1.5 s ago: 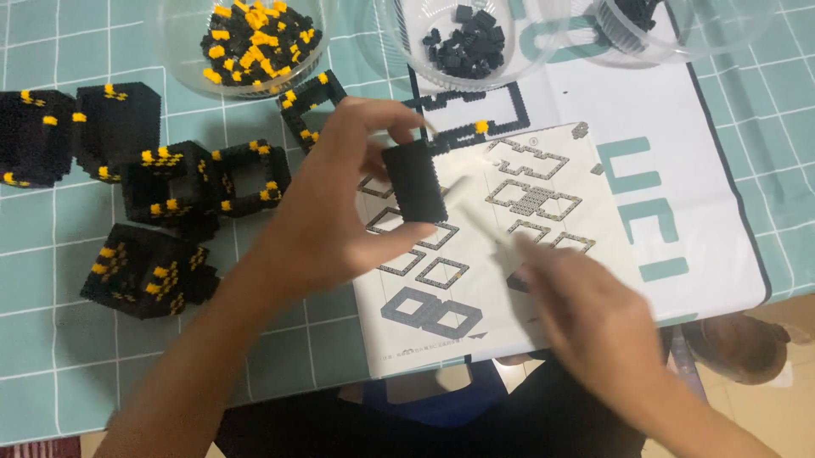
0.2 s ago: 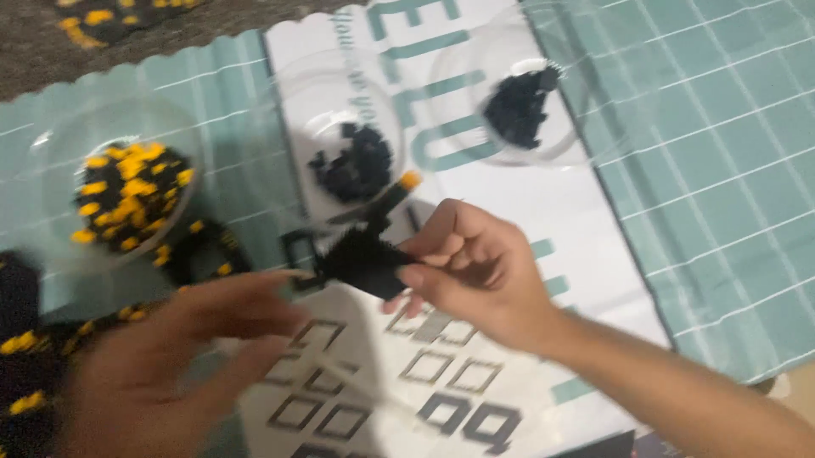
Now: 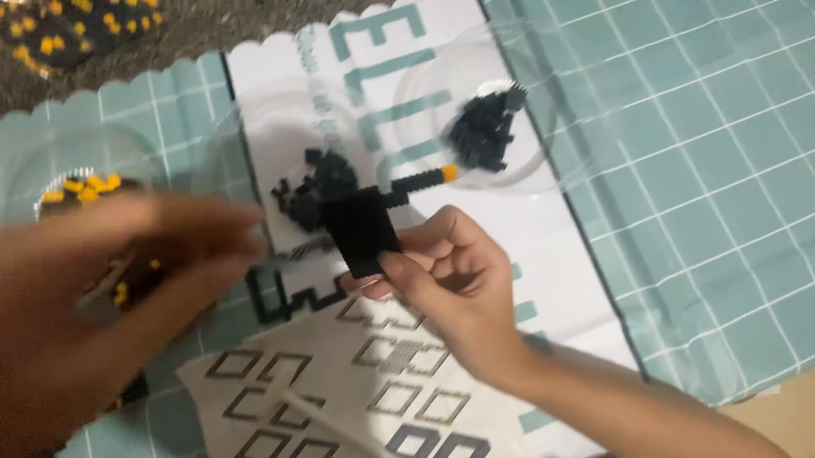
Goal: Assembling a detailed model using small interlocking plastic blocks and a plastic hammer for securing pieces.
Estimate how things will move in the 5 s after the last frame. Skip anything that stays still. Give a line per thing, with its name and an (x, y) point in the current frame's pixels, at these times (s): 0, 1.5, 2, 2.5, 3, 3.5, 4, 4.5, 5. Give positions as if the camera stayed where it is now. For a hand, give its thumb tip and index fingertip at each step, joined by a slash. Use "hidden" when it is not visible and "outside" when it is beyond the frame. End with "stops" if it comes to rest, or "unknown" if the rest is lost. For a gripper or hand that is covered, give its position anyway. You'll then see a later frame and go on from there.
black block assembly with yellow-tipped arm: (364, 229) (339, 285) (289, 426) outside outside (292, 450) outside (275, 428) (273, 408)
small black block: hidden hidden (308, 354) (311, 371) (344, 289) (335, 324) (348, 348) (360, 359) (362, 348)
right hand: (389, 265)/(401, 263) (371, 313)/(364, 275) (309, 424)/(318, 399) (317, 379)/(314, 378) (352, 294)/(344, 290) (345, 321)/(344, 330) (354, 362)/(356, 344) (357, 389)/(367, 348) (376, 378)/(365, 365)

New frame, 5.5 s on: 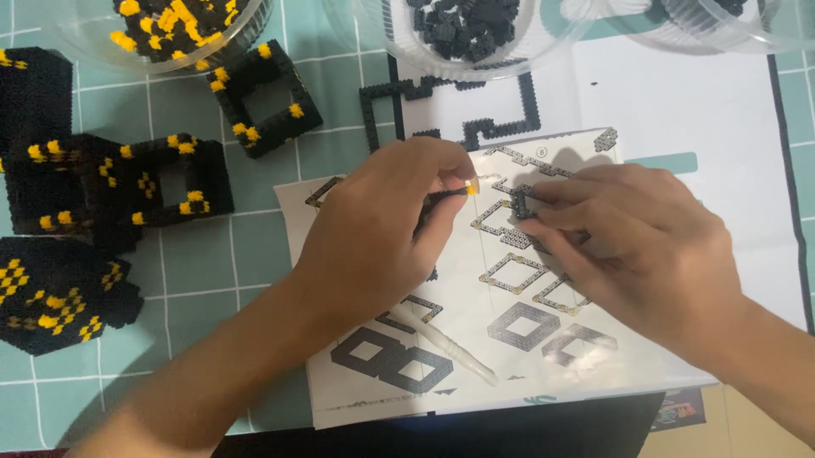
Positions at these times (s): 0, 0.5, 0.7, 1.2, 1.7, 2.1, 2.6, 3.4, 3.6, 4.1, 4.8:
black block assembly with yellow-tipped arm: (427, 219) (429, 217) (427, 219) (425, 221) (433, 196) (434, 200) (437, 202) (444, 213) (445, 217) (401, 262) (356, 311)
white plastic hammer: (430, 333) (430, 333) (430, 333) (430, 333) (430, 333) (430, 333) (430, 333) (430, 333) (430, 333) (430, 333) (580, 293)
small black block: (521, 201) (522, 204) (522, 208) (482, 216) (482, 210) (483, 211) (484, 211) (486, 211) (488, 210) (482, 227) (456, 271)
left hand: (459, 195)/(466, 173) (465, 199)/(469, 175) (464, 197)/(469, 175) (449, 197)/(462, 206) (451, 190)/(466, 190) (451, 192)/(466, 195) (452, 192)/(467, 195) (450, 191)/(464, 206) (459, 189)/(469, 206) (427, 229)/(424, 203) (408, 262)/(413, 239)
right hand: (526, 233)/(544, 217) (530, 226)/(532, 199) (532, 230)/(533, 209) (490, 236)/(495, 185) (493, 226)/(501, 162) (492, 227)/(501, 165) (491, 224)/(503, 177) (492, 224)/(500, 192) (491, 224)/(499, 190) (483, 318)/(487, 278) (622, 380)/(601, 342)

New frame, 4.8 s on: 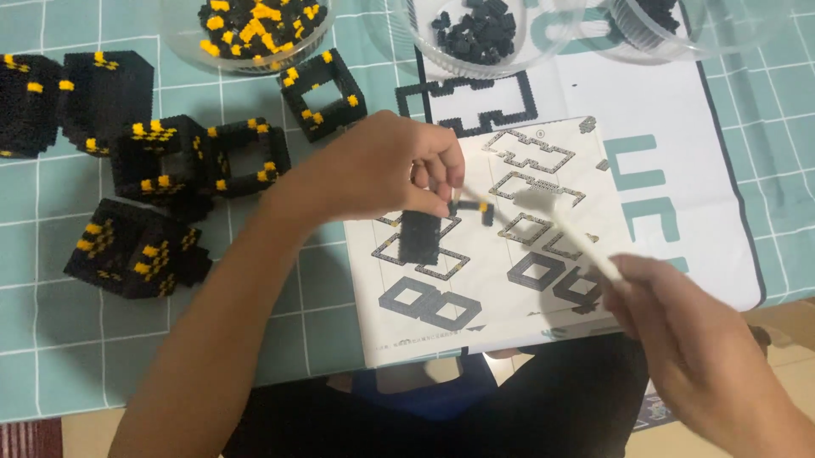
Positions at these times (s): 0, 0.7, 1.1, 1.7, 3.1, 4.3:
white plastic hammer: (579, 242) (586, 271) (548, 244) (507, 257) (575, 255) (550, 238)
left hand: (448, 213)/(452, 193) (443, 225)/(443, 204) stops
right hand: (620, 302)/(600, 280) (587, 297)/(582, 287) (584, 313)/(582, 294) (560, 322)/(551, 316) (568, 322)/(544, 307) (593, 303)/(574, 281)

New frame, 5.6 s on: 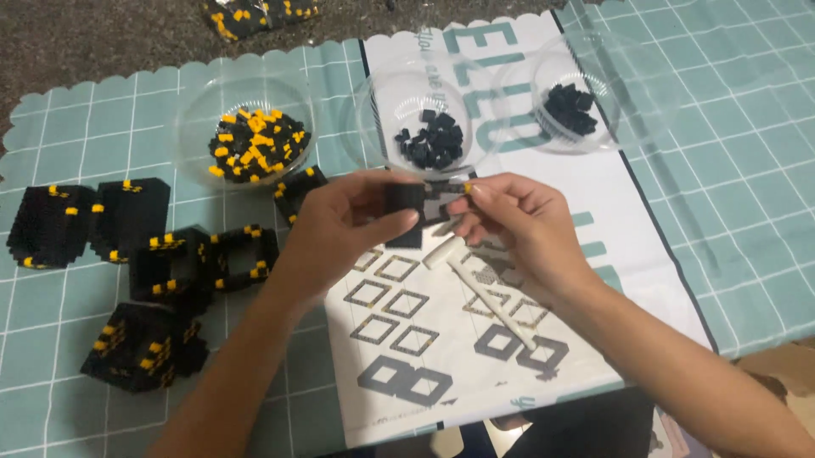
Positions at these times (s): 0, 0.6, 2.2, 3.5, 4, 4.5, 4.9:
black block assembly with yellow-tipped arm: (406, 210) (399, 192) hidden (408, 207) (436, 232) (412, 238) (423, 265)
small black block: (472, 201) (467, 167) hidden (429, 183) (498, 231) (467, 218) (469, 228)
small black block: hidden hidden (578, 78) (613, 73) (502, 355) (496, 218) (492, 214)
left hand: (413, 220)/(411, 184) (399, 200)/(393, 173) unknown
right hand: (475, 193)/(461, 195) (500, 175)/(475, 185) (599, 77)/(575, 75) (620, 81)/(625, 84) (514, 367)/(498, 353) (489, 235)/(486, 219) (494, 227)/(493, 206)

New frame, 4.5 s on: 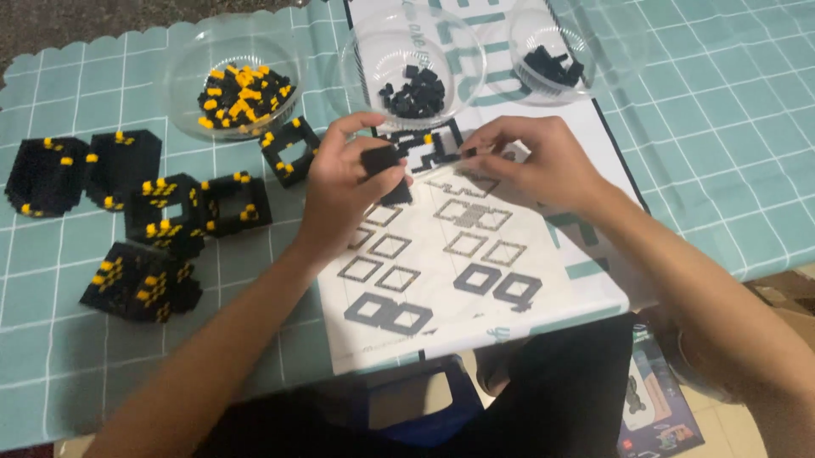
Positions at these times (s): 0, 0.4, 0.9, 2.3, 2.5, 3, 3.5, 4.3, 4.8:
black block assembly with yellow-tipped arm: (387, 168) (400, 198) (398, 209) (397, 227) (398, 229) (397, 232) stops
small black block: (438, 148) (442, 162) (429, 166) hidden hidden hidden hidden hidden hidden
small black block: (467, 153) (465, 150) (443, 188) (432, 190) stops
left hand: (402, 171)/(389, 131) (415, 180)/(421, 155) (412, 186)/(418, 159) (420, 174)/(426, 170) (420, 177)/(429, 176) stops
right hand: (461, 169)/(458, 154) (466, 163)/(465, 143) (444, 205)/(435, 181) (438, 203)/(438, 172) (438, 203)/(437, 172) (436, 205)/(434, 173) stops

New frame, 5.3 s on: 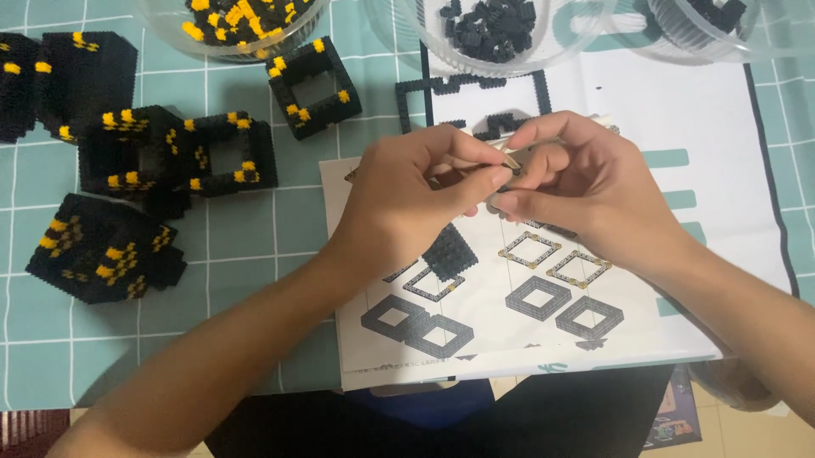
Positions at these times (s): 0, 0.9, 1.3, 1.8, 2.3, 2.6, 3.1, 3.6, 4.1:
black block assembly with yellow-tipped arm: (448, 246) (468, 179) (430, 184) (411, 223) (399, 246) (406, 253) (417, 261) stops
white plastic hammer: hidden hidden (521, 142) (537, 119) (560, 103) (579, 117) (566, 190) (606, 183) (581, 200)
small black block: hidden (544, 122) (536, 166) (491, 222) (469, 214) (476, 221) (486, 226) stops
small black block: (503, 188) (542, 159) (526, 202) (482, 245) (471, 238) (478, 246) (488, 251) stops
left hand: (499, 174)/(504, 172) (490, 178)/(485, 112) (456, 168)/(468, 132) (434, 220)/(455, 198) (432, 221)/(438, 197) (442, 233)/(443, 198) (449, 240)/(443, 209) stops
right hand: (504, 205)/(507, 155) (551, 159)/(551, 116) (543, 153)/(542, 134) (572, 132)/(549, 113) (593, 114)/(568, 104) (609, 147)/(586, 124) (638, 217)/(594, 183) (665, 231)/(637, 204) (649, 239)/(620, 218)

